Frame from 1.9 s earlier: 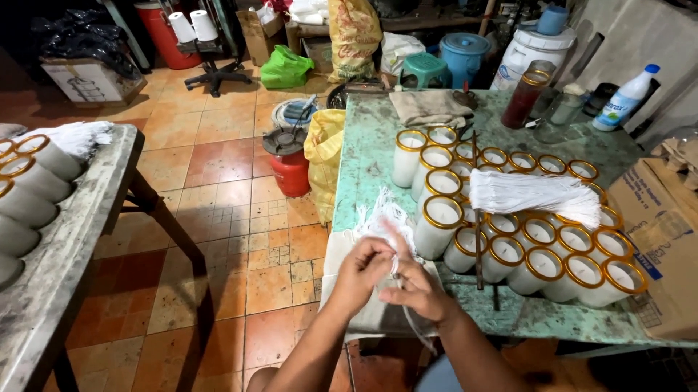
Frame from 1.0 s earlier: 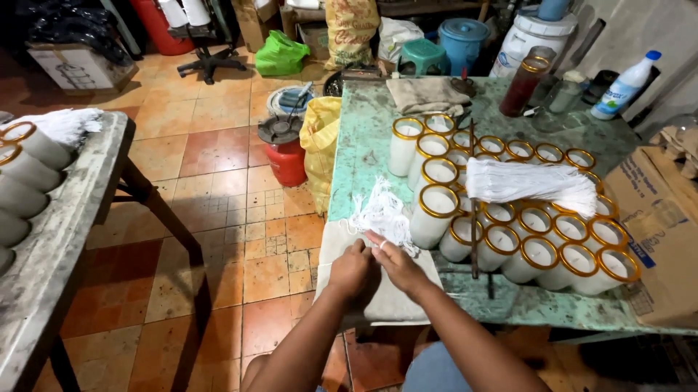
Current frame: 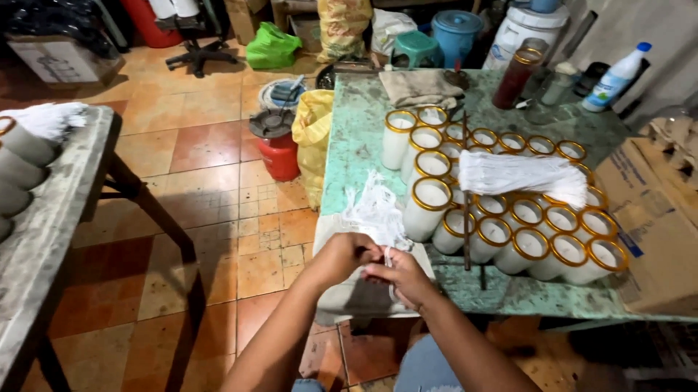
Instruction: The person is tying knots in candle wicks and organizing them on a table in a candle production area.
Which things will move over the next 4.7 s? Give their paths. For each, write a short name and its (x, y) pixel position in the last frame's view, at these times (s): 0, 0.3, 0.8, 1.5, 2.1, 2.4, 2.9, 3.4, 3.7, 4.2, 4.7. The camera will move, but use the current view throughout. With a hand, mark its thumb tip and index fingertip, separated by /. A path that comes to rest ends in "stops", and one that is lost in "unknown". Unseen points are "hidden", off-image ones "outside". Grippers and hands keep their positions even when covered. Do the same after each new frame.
bunch of knotted white wicks: (389, 267) (412, 293) (434, 314) (431, 320) (418, 258) (404, 250) (391, 286) (407, 235) (414, 240) (401, 250) (423, 239)
single white wick: (380, 259) (376, 266) (379, 280) (387, 282) (359, 270) (378, 257) (384, 264) (380, 245) (381, 241) (389, 244) hidden
left hand: (376, 258)/(380, 255) (366, 262)/(370, 258) (312, 269)/(314, 268) (339, 268)/(340, 269) (337, 253)/(340, 247) (379, 253)/(380, 244) (382, 254)/(385, 250) (378, 246)/(377, 241) (380, 243)/(377, 239) (382, 245)/(380, 239) (389, 266)/(389, 266)
right hand: (365, 266)/(367, 256) (406, 260)/(405, 257) (457, 278)/(455, 274) (448, 281)/(446, 277) (400, 261)/(398, 258) (381, 249)/(375, 246) (377, 252)/(376, 252) (384, 236)/(382, 238) (385, 239)/(384, 237) (412, 233)/(406, 242) (444, 221)/(428, 193)

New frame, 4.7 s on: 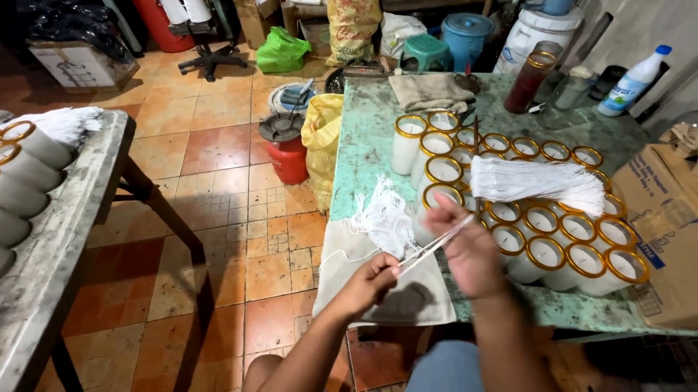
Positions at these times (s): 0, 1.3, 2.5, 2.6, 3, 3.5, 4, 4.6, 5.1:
bunch of knotted white wicks: (434, 245) (430, 256) (448, 324) (449, 323) (448, 330) (486, 275) (419, 253) (412, 248) (420, 251)
single white wick: hidden (218, 275) (402, 283) (403, 283) (395, 281) (390, 265) (387, 257) (382, 249) (391, 253)
left hand: (399, 271)/(399, 272) (301, 263)/(304, 260) (356, 275)/(356, 274) (352, 275)/(352, 277) (347, 262)/(348, 262) (326, 260)/(324, 257) (387, 258)/(385, 256) (378, 246)/(378, 241) (388, 255)/(389, 254)
right hand: (456, 227)/(440, 198) (407, 260)/(404, 246) (477, 295)/(474, 293) (481, 294)/(478, 294) (466, 297)/(465, 296) (456, 270)/(456, 268) (392, 255)/(391, 254) (390, 251)/(391, 251) (394, 251)/(395, 250)

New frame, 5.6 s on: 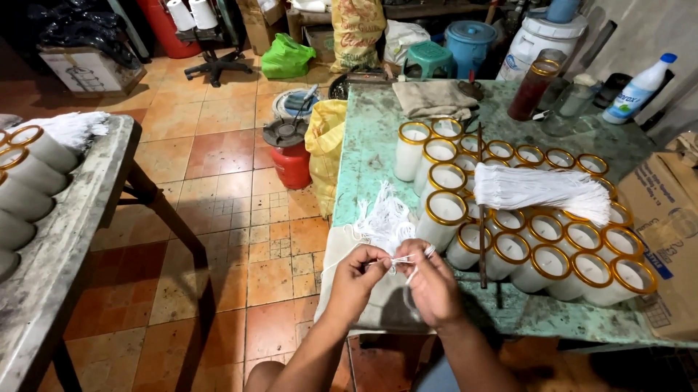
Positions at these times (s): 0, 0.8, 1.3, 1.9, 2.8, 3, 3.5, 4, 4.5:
bunch of knotted white wicks: (414, 272) (445, 268) (432, 284) (428, 281) (455, 330) (454, 329) (459, 337) (474, 326) (394, 281)
single white wick: hidden hidden hidden (201, 274) (401, 302) (408, 301) (409, 304) (397, 294) (363, 286)
left hand: (390, 261)/(389, 262) (385, 278)/(389, 283) (367, 275)/(367, 272) (282, 264)/(300, 266) (347, 288)/(348, 287) (361, 277)/(358, 279) (364, 299)/(359, 299) (336, 280)/(334, 277) (356, 273)/(371, 261)
right hand: (417, 253)/(407, 256) (521, 226)/(501, 196) (382, 266)/(373, 250) (394, 277)/(400, 279) (501, 312)/(494, 315) (500, 310)/(496, 314) (494, 308)/(490, 311) (486, 308)/(485, 308) (379, 286)/(379, 283)

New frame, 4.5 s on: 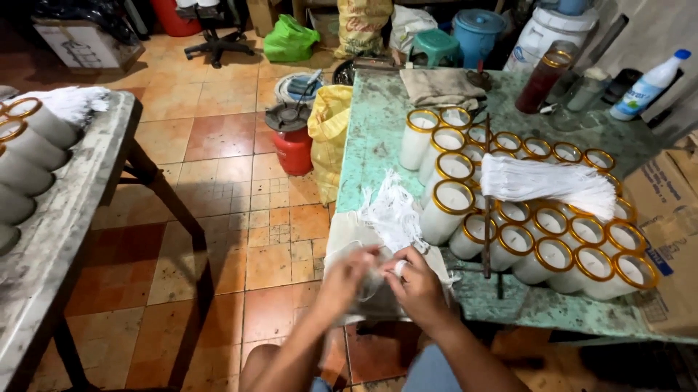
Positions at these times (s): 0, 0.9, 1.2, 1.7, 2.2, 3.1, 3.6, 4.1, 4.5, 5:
bunch of knotted white wicks: (400, 268) (406, 269) (422, 251) (427, 256) (405, 275) (446, 282) (384, 279) (409, 277) (403, 276) (397, 279)
single white wick: (369, 272) (386, 252) (392, 254) (395, 252) hidden hidden hidden hidden hidden hidden
single white wick: hidden hidden hidden hidden hidden (310, 246) (343, 269) (382, 271) (377, 273) (374, 271)
left hand: (362, 259)/(376, 247) (384, 252)/(384, 248) (389, 258)/(388, 255) (392, 256)/(391, 257) (399, 258)/(403, 262) (257, 248)/(265, 249) (328, 259)/(328, 256) (382, 271)/(384, 266) (378, 267)/(380, 263) (375, 270)/(377, 265)
right hand: (385, 272)/(384, 270) (391, 257)/(388, 257) (401, 253)/(398, 253) (403, 252)/(404, 254) (386, 293)/(405, 246) (390, 266)/(393, 232) (365, 278)/(356, 270) (393, 260)/(388, 262) (389, 261)/(387, 263) (383, 264)/(375, 259)

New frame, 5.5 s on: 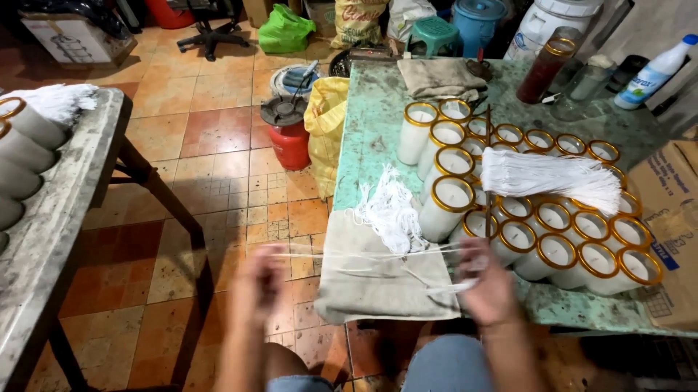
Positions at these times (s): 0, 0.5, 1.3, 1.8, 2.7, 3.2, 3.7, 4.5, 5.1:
bunch of knotted white wicks: (456, 287) (590, 298) (456, 310) (469, 327) (475, 329) (482, 317) (419, 274) (416, 246) (429, 245)
single white wick: (365, 254) (387, 267) (420, 286) (408, 292) (413, 291) (399, 283) (387, 272) (386, 248) (393, 245)
left hand: (270, 255)/(273, 250) (293, 216)/(298, 215) (393, 281)/(398, 292) (353, 299)/(347, 283) (356, 279)/(354, 279) (326, 277)/(321, 274) (387, 275)/(388, 269) (380, 250)/(379, 246) (389, 247)/(388, 251)
right hand: (483, 252)/(470, 242) (565, 284)/(558, 282) (454, 280)/(447, 282) (482, 290)/(477, 288) (482, 294)/(480, 293) (480, 292)/(477, 291) (395, 273)/(391, 269) (392, 249)/(391, 251) (404, 243)/(403, 250)

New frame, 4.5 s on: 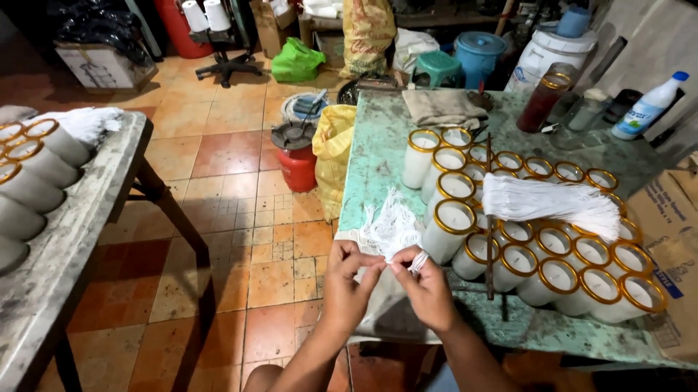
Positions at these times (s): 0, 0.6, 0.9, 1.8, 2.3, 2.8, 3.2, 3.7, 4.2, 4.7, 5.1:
bunch of knotted white wicks: (418, 262) (429, 261) (406, 286) (421, 291) (419, 309) (440, 333) (445, 350) (450, 348) (451, 351) (457, 352) (413, 310)
single white wick: (371, 268) (371, 268) (371, 268) (371, 268) (364, 293) (384, 293) (412, 306) (412, 299) (411, 307) (402, 304) (396, 303)
left hand: (382, 266)/(382, 262) (391, 263)/(390, 267) (392, 263)/(394, 262) (360, 287)/(359, 278) (347, 285)/(351, 289) (319, 266)/(322, 275) (378, 277)/(382, 282) (369, 274)/(373, 276) (363, 294)/(363, 292) (345, 287)/(342, 283) (395, 299)/(400, 286)
right hand: (395, 265)/(394, 267) (406, 258)/(405, 266) (405, 282)/(401, 291) (395, 285)/(385, 262) (367, 305)/(364, 300) (447, 295)/(447, 294) (465, 314)/(463, 312) (486, 314)/(486, 318) (488, 315)/(488, 320) (487, 321)/(481, 321) (402, 316)/(395, 309)

